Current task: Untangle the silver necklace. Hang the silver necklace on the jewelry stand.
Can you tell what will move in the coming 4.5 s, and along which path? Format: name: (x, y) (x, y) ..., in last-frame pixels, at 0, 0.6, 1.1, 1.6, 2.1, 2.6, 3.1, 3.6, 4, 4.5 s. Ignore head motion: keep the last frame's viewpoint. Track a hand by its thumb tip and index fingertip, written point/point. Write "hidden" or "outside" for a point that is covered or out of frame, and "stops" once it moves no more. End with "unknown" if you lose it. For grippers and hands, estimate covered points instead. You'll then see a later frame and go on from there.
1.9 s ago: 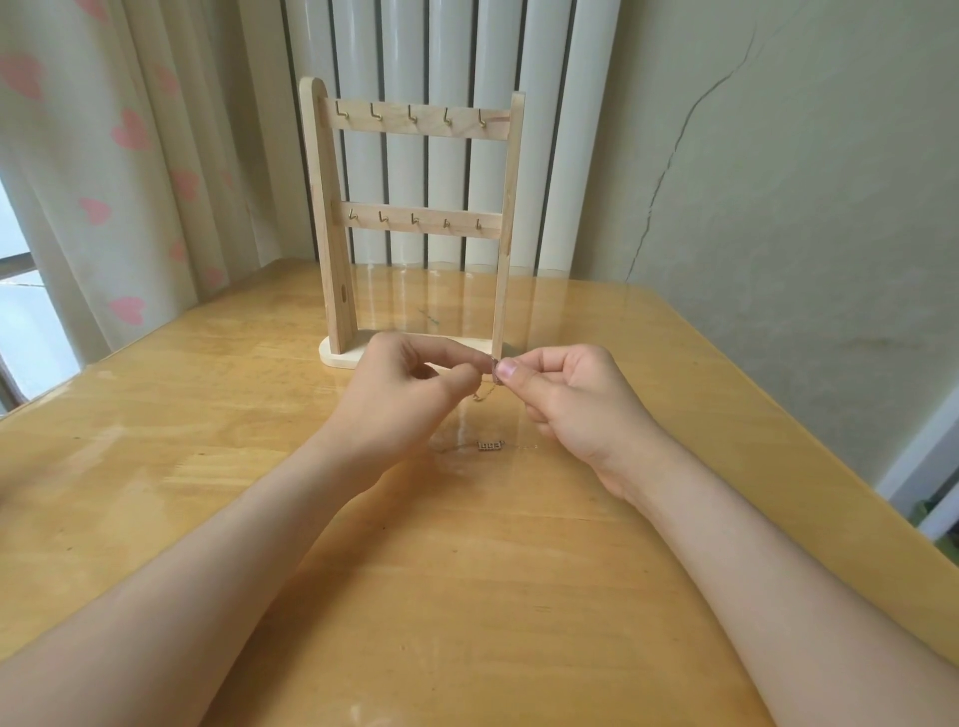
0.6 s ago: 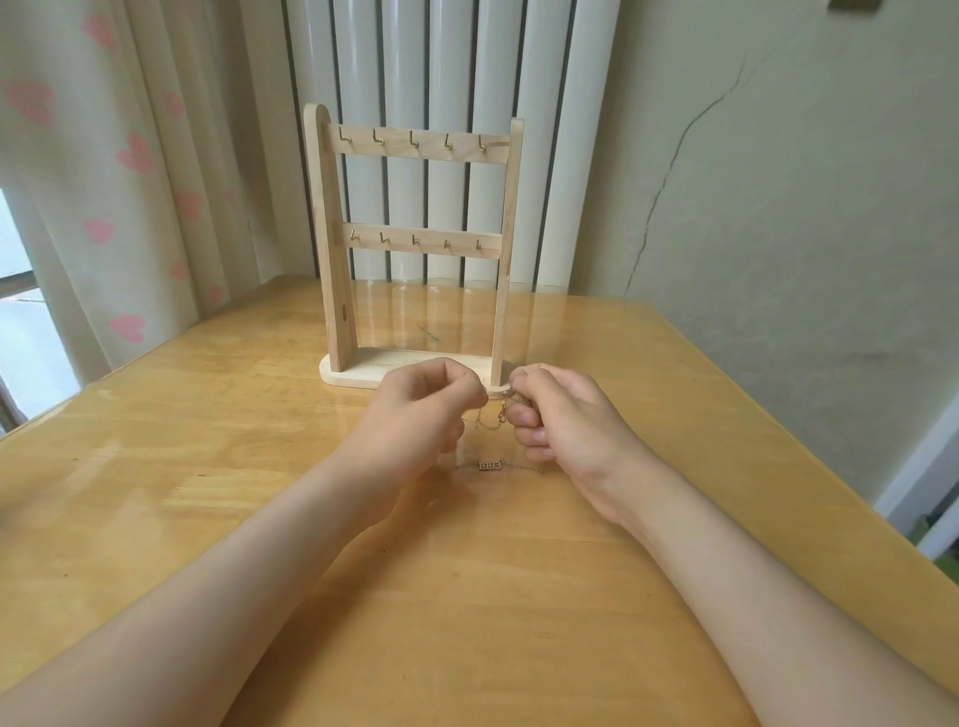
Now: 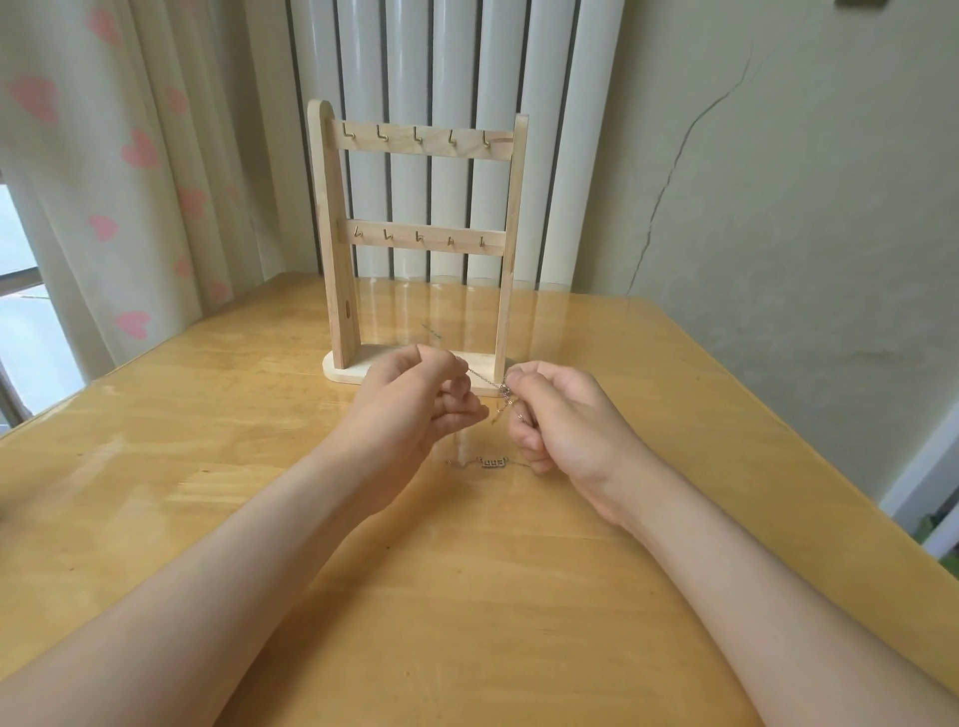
silver necklace with bar pendant: (496, 423) (494, 442) (472, 384) (473, 477) (473, 474) (472, 472) (458, 274) (446, 257) (468, 269) (466, 249)
left hand: (461, 369)/(461, 374) (437, 390)/(451, 375) (422, 356)/(430, 364) (457, 356)/(469, 387) (477, 378)/(478, 407) (450, 361)/(458, 372) (439, 149)/(446, 171) (429, 91)/(431, 107) (436, 130)/(443, 138) (433, 180)/(435, 195)
right hand: (509, 377)/(508, 397) (517, 412)/(507, 411) (553, 391)/(534, 416) (545, 418)/(519, 410) (494, 403)/(473, 401) (505, 357)/(499, 376) (495, 174)/(490, 189) (501, 101)/(488, 125) (499, 143)/(488, 159) (490, 219)/(479, 229)

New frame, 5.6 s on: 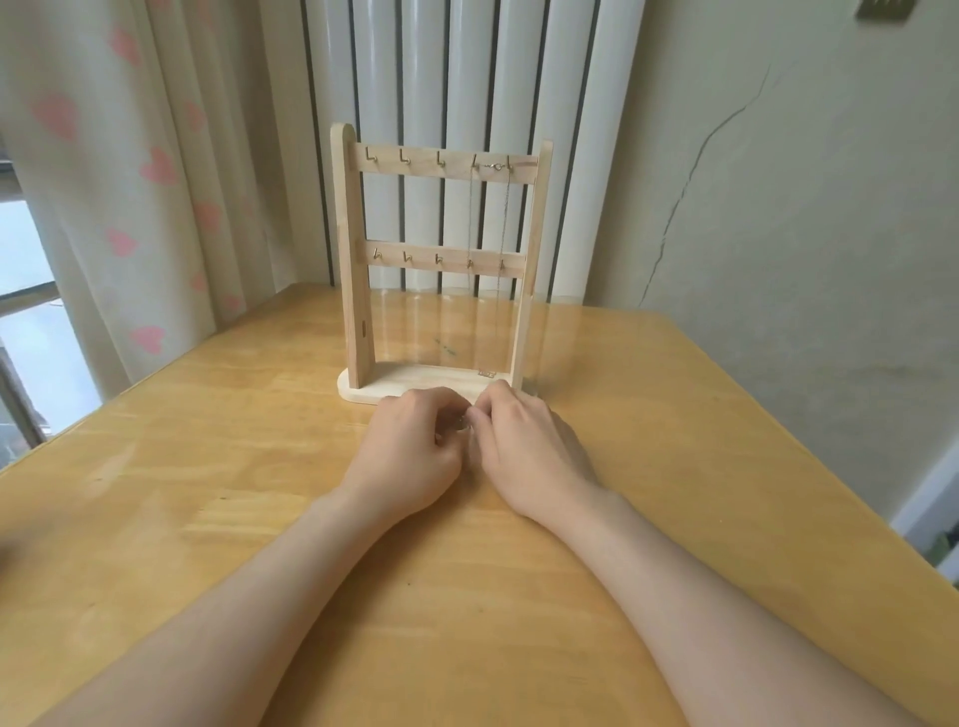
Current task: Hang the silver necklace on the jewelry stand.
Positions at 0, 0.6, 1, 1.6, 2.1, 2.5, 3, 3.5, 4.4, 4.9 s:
tangled silver chain necklace: (466, 424) (474, 389) (477, 403) (465, 397) (460, 411) (458, 409) (468, 387) (464, 407) (471, 389) (482, 386)
left hand: (444, 431)/(472, 425) (463, 394)/(466, 406) (465, 401)/(470, 406) (466, 400)/(463, 378) (460, 417)/(454, 397) (439, 406)/(441, 411) (470, 399)/(476, 400) (455, 403)/(449, 407) (457, 407)/(459, 390) (478, 408)/(473, 385)
right hand: (475, 405)/(482, 416) (483, 399)/(484, 407) (491, 382)/(488, 404) (480, 402)/(477, 399) (473, 417)/(473, 426) (474, 405)/(469, 420) (485, 382)/(478, 395) (477, 412)/(477, 387) (495, 385)/(495, 385) (490, 391)/(488, 394)

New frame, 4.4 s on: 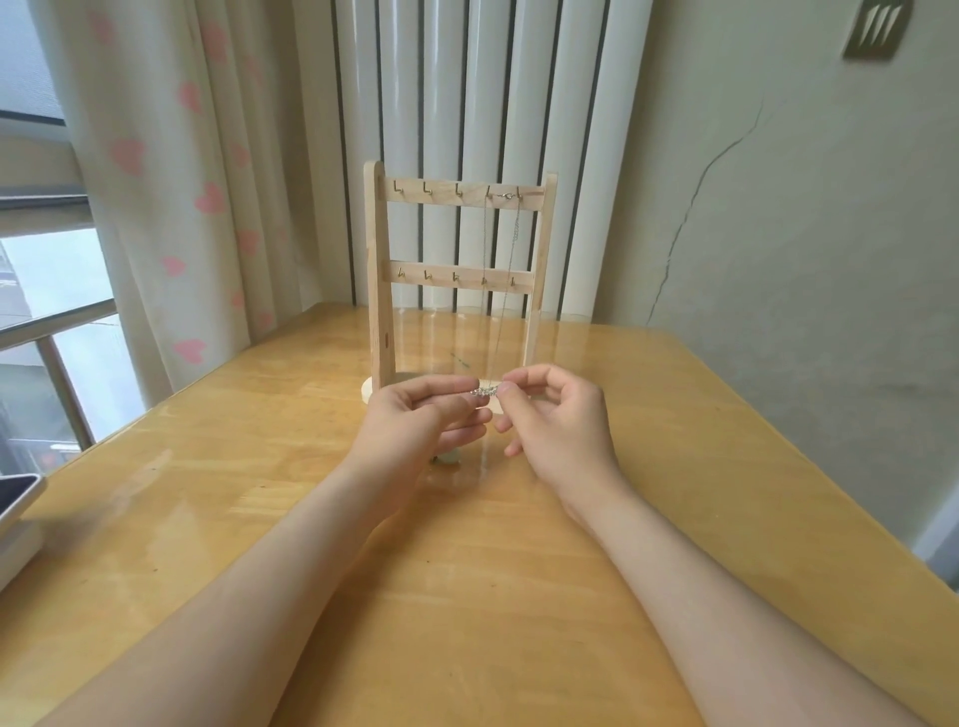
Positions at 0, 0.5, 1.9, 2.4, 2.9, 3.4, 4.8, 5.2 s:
tangled silver chain necklace: (484, 393) (494, 390) (483, 423) (490, 408) (486, 414) (501, 419) (479, 422) (467, 422)
left hand: (472, 407)/(473, 393) (491, 408)/(485, 388) (470, 410)/(484, 414) (494, 413)/(491, 425) (472, 408)/(481, 420) (481, 427)/(481, 421) (466, 415)/(477, 423) (450, 400)/(451, 424)
right hand: (505, 388)/(505, 388) (501, 392)/(499, 395) (489, 428)/(497, 434) (500, 400)/(494, 405) (497, 393)/(486, 423) (508, 382)/(507, 390) (491, 419)/(489, 421) (482, 414)/(480, 417)

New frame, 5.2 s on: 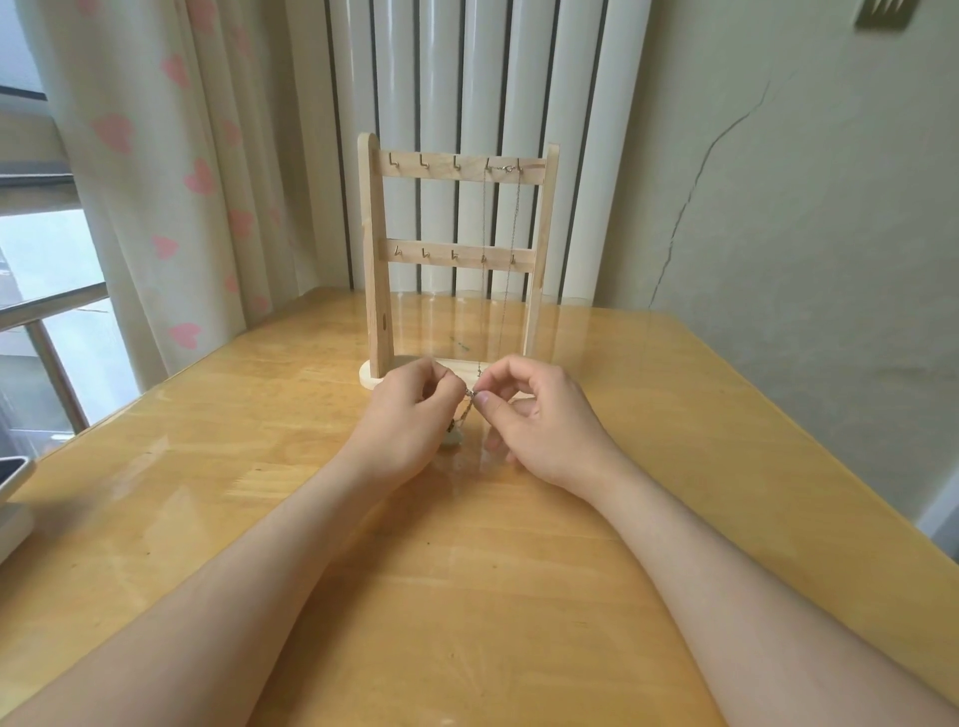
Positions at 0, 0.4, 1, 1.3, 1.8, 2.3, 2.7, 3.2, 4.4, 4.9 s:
tangled silver chain necklace: (468, 403) (473, 401) (488, 402) (447, 392) (490, 386) (478, 395) (476, 396) (491, 408) (475, 393) (474, 382)
left hand: (450, 380)/(451, 405) (461, 378)/(470, 413) (470, 398)/(467, 411) (435, 364)/(438, 397) (459, 379)/(461, 391) (476, 391)/(438, 385) (477, 392)/(447, 393) (493, 391)/(491, 403) (447, 357)/(454, 396) (463, 379)/(460, 378)
right hand: (483, 394)/(480, 397) (483, 409)/(482, 415) (495, 389)/(486, 423) (479, 406)/(484, 424) (508, 374)/(507, 393) (491, 384)/(490, 377) (487, 405)/(489, 400) (499, 382)/(491, 409) (496, 383)/(500, 399) (500, 377)/(511, 383)

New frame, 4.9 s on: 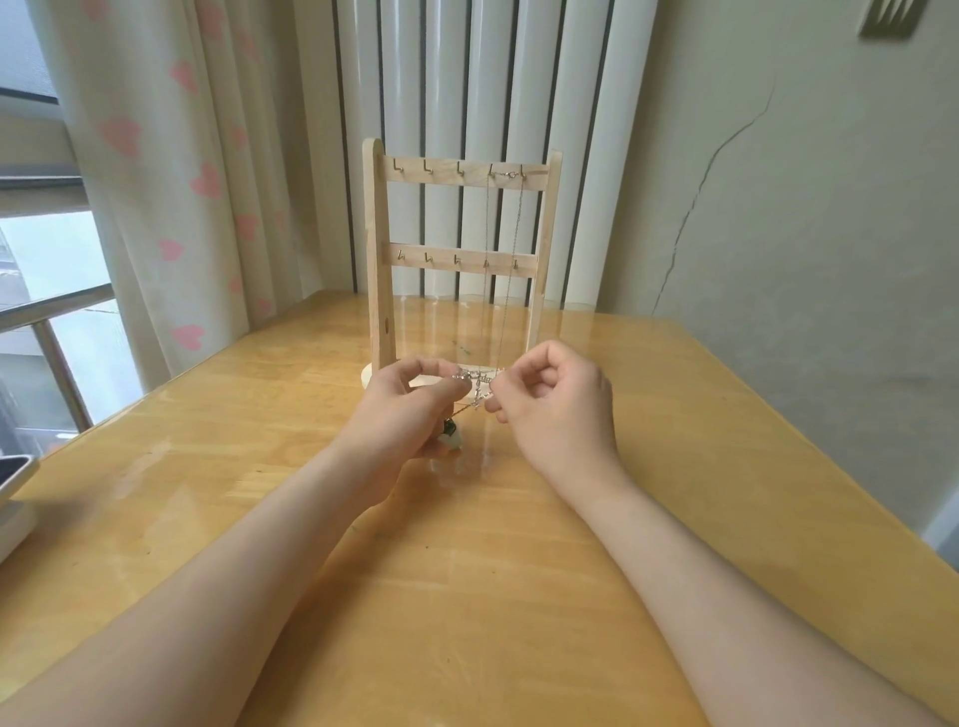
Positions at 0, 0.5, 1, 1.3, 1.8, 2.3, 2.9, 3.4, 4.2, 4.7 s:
tangled silver chain necklace: (475, 387) (477, 407) (471, 391) (476, 391) (470, 390) (467, 388) (483, 411) (482, 405) stops
left hand: (464, 384)/(461, 382) (475, 400)/(477, 409) (476, 386)/(477, 398) (470, 394)/(475, 405) (454, 383)/(462, 399) (459, 378)/(455, 395) (489, 400)/(487, 408) (485, 390)/(472, 407) (467, 386)/(465, 412) (467, 399)/(456, 428)
right hand: (500, 382)/(512, 388) (483, 406)/(476, 394) (478, 397)/(479, 411) (494, 390)/(488, 400) (480, 390)/(479, 398) (480, 390)/(477, 394) (492, 392)/(490, 403) (490, 392)/(489, 389) (488, 399)/(486, 411) (488, 397)/(482, 407)

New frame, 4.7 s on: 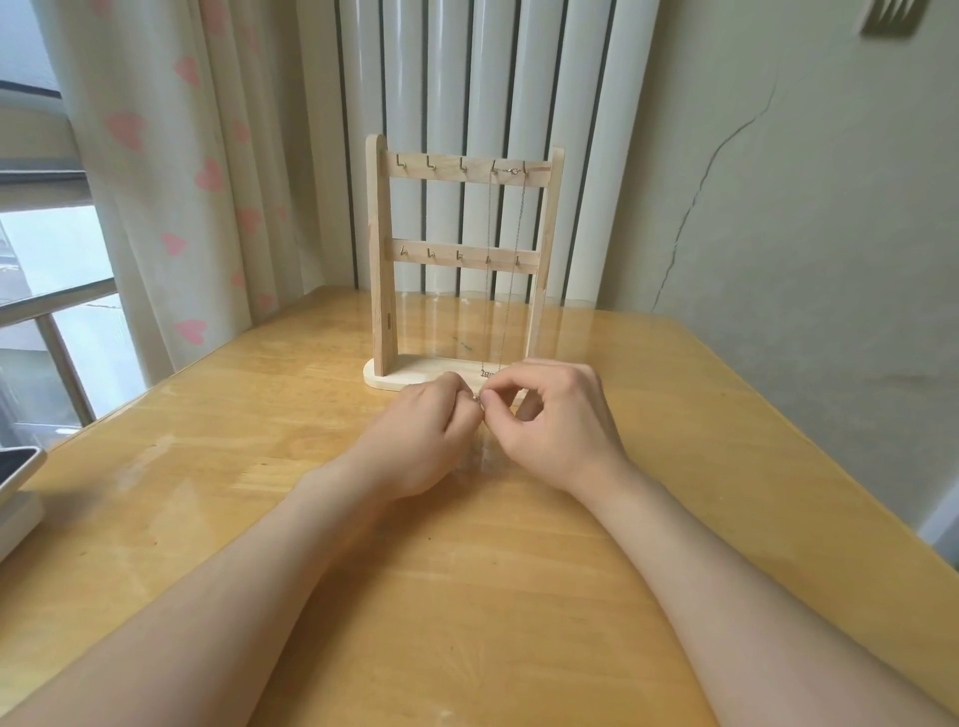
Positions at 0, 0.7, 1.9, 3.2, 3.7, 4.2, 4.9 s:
tangled silver chain necklace: (478, 399) (475, 404) (490, 380) (489, 389) (477, 395) (485, 425) (487, 414)
left hand: (470, 393)/(458, 422) (472, 374)/(470, 405) (429, 410)/(469, 406) (478, 380)/(479, 384) (484, 371)/(484, 380) (490, 393)/(492, 384) (461, 388)/(473, 397)
right hand: (490, 391)/(484, 401) (481, 397)/(473, 376) (506, 371)/(503, 375) (521, 396)/(513, 401) (494, 411)/(483, 408) (497, 396)/(494, 418) (498, 383)/(496, 404)

